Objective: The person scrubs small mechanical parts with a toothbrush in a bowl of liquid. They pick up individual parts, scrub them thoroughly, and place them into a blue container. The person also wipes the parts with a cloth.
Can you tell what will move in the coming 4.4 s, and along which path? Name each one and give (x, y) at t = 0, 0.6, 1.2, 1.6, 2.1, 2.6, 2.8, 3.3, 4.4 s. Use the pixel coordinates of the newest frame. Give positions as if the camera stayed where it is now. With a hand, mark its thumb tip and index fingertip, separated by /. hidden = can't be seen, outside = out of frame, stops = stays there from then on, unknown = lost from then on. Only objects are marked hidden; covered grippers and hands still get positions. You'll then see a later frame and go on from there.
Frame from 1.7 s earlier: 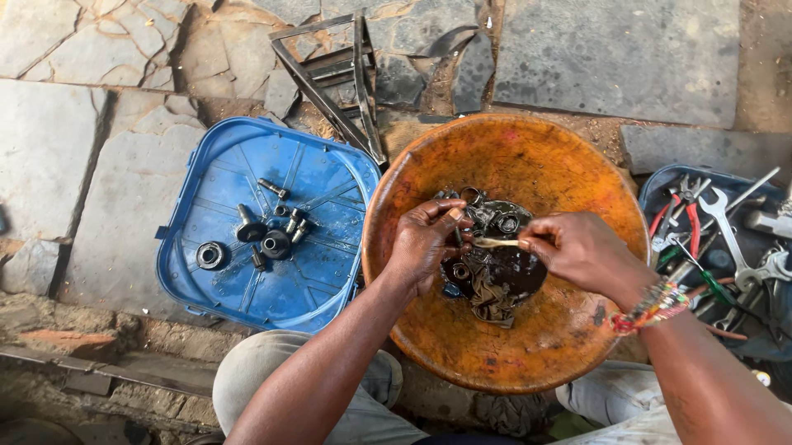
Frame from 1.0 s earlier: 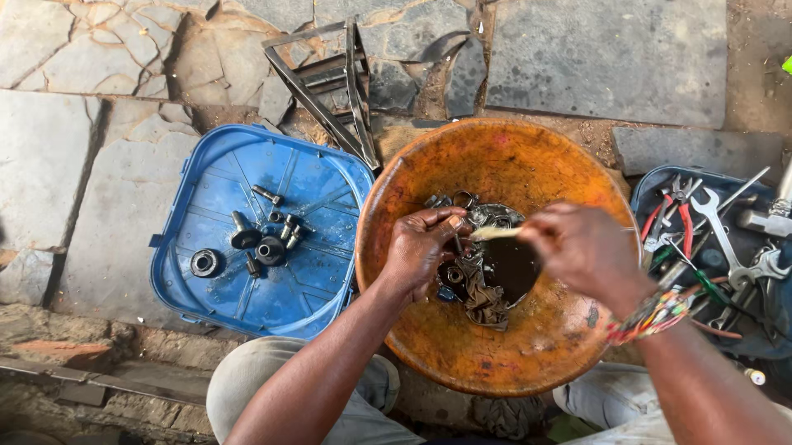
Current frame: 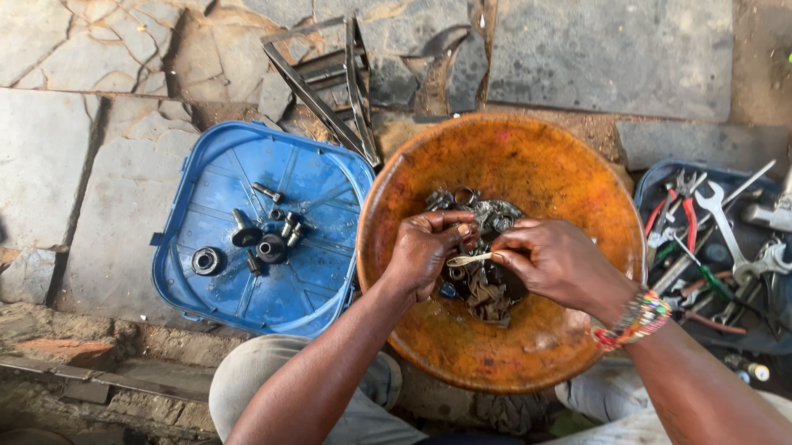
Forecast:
cream toothbrush: (493, 256) (503, 250) (504, 250) (525, 263) (498, 250) (536, 244) (521, 275) (497, 256) (517, 248)
right hand: (503, 255)/(505, 257) (517, 248)/(521, 247) (519, 249)/(523, 250) (531, 258)/(535, 260) (509, 248)/(515, 251) (542, 235)/(546, 245) (532, 267)/(539, 272) (514, 255)/(513, 253) (518, 251)/(516, 249)

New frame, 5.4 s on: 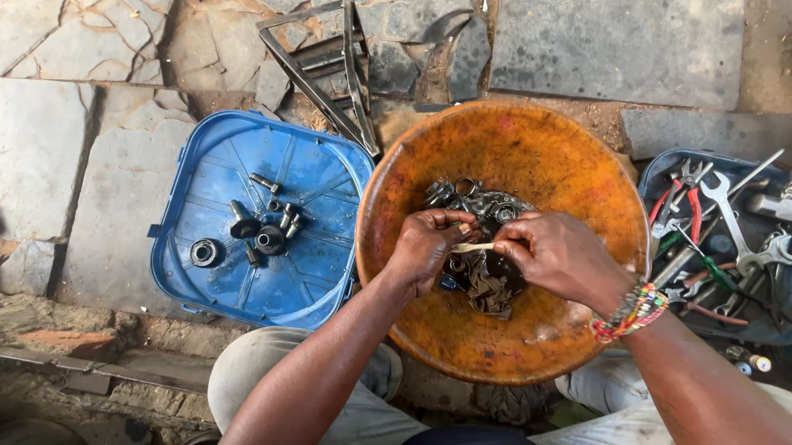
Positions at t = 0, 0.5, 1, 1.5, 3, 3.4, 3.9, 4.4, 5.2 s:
cream toothbrush: (494, 246) (522, 227) (506, 274) (475, 261) (466, 219) (466, 199) (479, 213) (477, 194) (497, 247)
small dark metal part with cylindrical sleeve: (463, 236) (464, 234) (454, 219) (450, 219) (449, 217) (451, 212) (452, 198) (462, 211) (457, 208)
left hand: (465, 227)/(471, 222) (464, 224)/(466, 220) (458, 202)/(454, 203) (451, 200)/(451, 209) (440, 192)/(451, 193) (443, 193)/(450, 193) (439, 182)/(448, 182) (451, 194)/(459, 191) (446, 196)/(457, 187)
right hand: (499, 250)/(505, 245) (522, 233)/(525, 235) (517, 269)/(540, 272) (462, 270)/(463, 253) (492, 259)/(474, 213) (480, 242)/(468, 191) (486, 254)/(478, 202) (485, 238)/(476, 185) (529, 277)/(501, 237)

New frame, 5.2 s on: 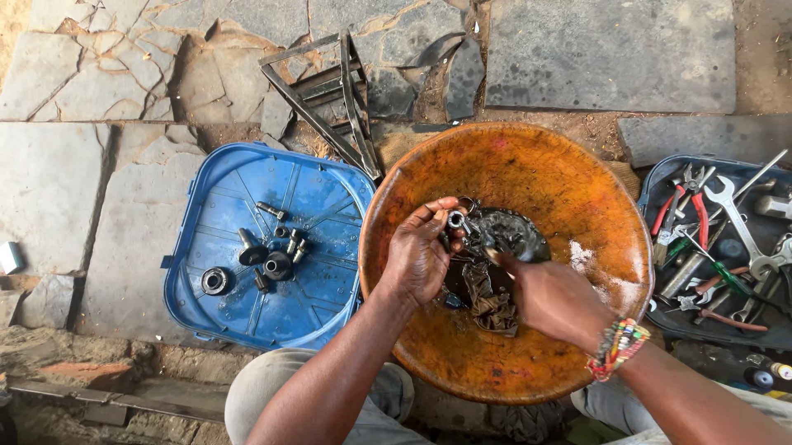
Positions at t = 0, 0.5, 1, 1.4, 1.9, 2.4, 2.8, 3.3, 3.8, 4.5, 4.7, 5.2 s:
cream toothbrush: (497, 258) (466, 229) (499, 213) (487, 228) (470, 235) (523, 243) (455, 229) (473, 220) (475, 215) (485, 246) (480, 237) (494, 221)
left hand: (443, 211)/(453, 202) (446, 208)/(452, 205) (453, 212)/(458, 217) (437, 206)/(446, 210) (439, 204)/(450, 223) (440, 199)/(442, 220) (438, 210)/(441, 218) (439, 206)/(437, 214) (442, 209)/(457, 212) (473, 242)/(460, 221) (475, 236)/(463, 217) (450, 212)/(469, 207)
right hand: (531, 287)/(501, 248) (487, 268)/(476, 211) (521, 255)/(505, 211) (507, 260)/(490, 224) (483, 272)/(465, 220) (546, 274)/(522, 232) (482, 269)/(467, 225) (492, 258)/(482, 202) (492, 264)/(485, 223) (498, 275)/(484, 230) (494, 264)/(482, 219) (504, 255)/(489, 201)

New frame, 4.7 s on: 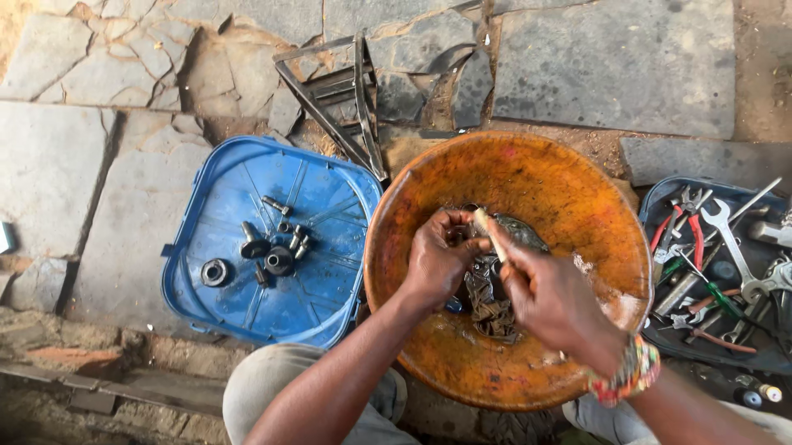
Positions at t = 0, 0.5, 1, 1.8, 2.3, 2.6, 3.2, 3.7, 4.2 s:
cream toothbrush: (495, 241) (512, 226) (511, 215) (534, 216) (501, 235) stops
small dark metal part with cylindrical sleeve: (460, 234) (470, 234) (471, 239) (458, 221) (433, 216) (436, 219) (476, 236) (485, 249) (476, 240)
left hand: (488, 240)/(476, 220) (466, 214)/(484, 211) (477, 225)/(484, 220) (471, 216)/(462, 202) (441, 187)/(441, 190) (445, 195)/(443, 191) (482, 245)/(478, 219) (489, 263)/(487, 243) (472, 220)/(478, 232)
right hand: (505, 269)/(496, 224) (517, 260)/(506, 206) (523, 254)/(514, 217) (550, 249)/(536, 207) (502, 271)/(494, 263) (505, 279)/(498, 268) (509, 254)/(502, 244) (517, 241)/(505, 235) (521, 239)/(506, 227)

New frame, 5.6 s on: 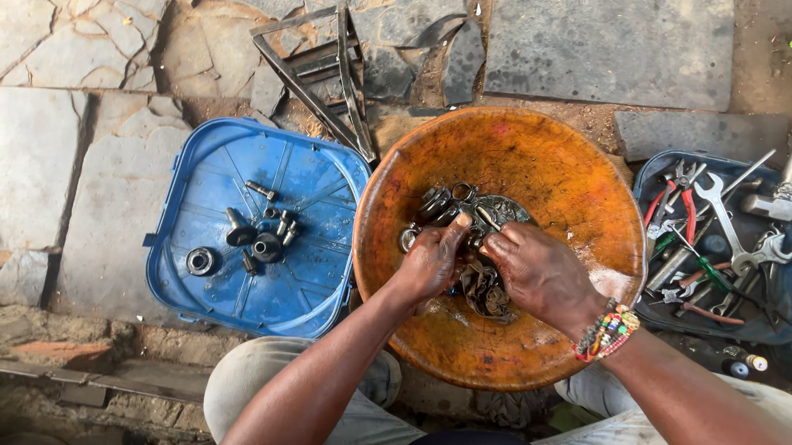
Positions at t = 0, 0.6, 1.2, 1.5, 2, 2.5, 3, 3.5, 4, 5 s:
small dark metal part with cylindrical sleeve: (471, 240) (474, 249) (477, 248) (472, 246) (481, 224) (483, 225) (475, 234) (476, 246) (473, 235) (478, 240)
left hand: (465, 221)/(467, 257) (477, 235)/(475, 244) (476, 240)/(484, 233) (464, 226)/(474, 247) (465, 226)/(482, 212) (466, 235)/(478, 220) (455, 216)/(448, 227) (469, 242)/(475, 226) (459, 223)/(473, 231) (490, 260)/(485, 227)
right hand: (502, 253)/(494, 252) (496, 256)/(489, 259) (487, 253)/(485, 263) (490, 252)/(493, 244) (501, 237)/(499, 216) (505, 233)/(506, 215) (495, 248)/(495, 230) (488, 254)/(485, 265) (492, 245)/(489, 228) (501, 241)/(490, 222)

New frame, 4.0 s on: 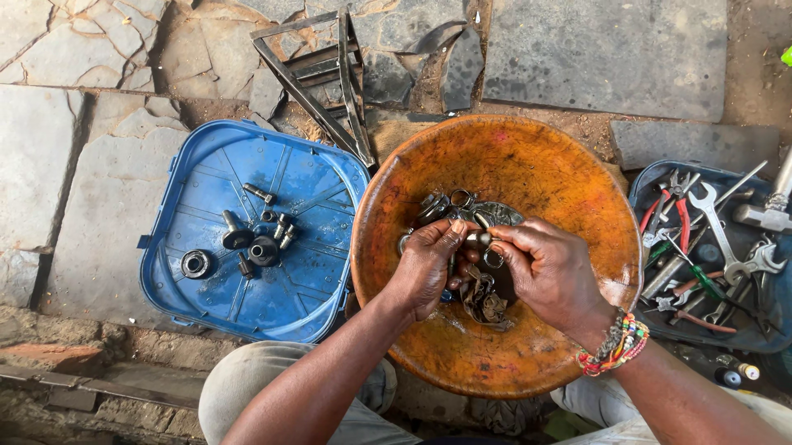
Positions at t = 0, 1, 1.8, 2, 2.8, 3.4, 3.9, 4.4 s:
small dark metal part with cylindrical sleeve: (476, 239) (482, 244) (478, 239) (477, 233) (473, 245) (460, 241) (475, 222) (478, 213)
left hand: (462, 227)/(476, 235) (494, 264)/(488, 231) (488, 259)/(485, 235) (486, 253)/(487, 235) (474, 257)/(486, 231) (479, 254)/(473, 238) (479, 238)/(478, 222) (480, 227)/(477, 217)
right hand: (496, 249)/(493, 233) (505, 246)/(494, 227) (506, 248)/(491, 230) (509, 243)/(495, 230) (504, 261)/(482, 244) (495, 246)/(474, 230) (499, 224)/(491, 210) (507, 215)/(496, 203)

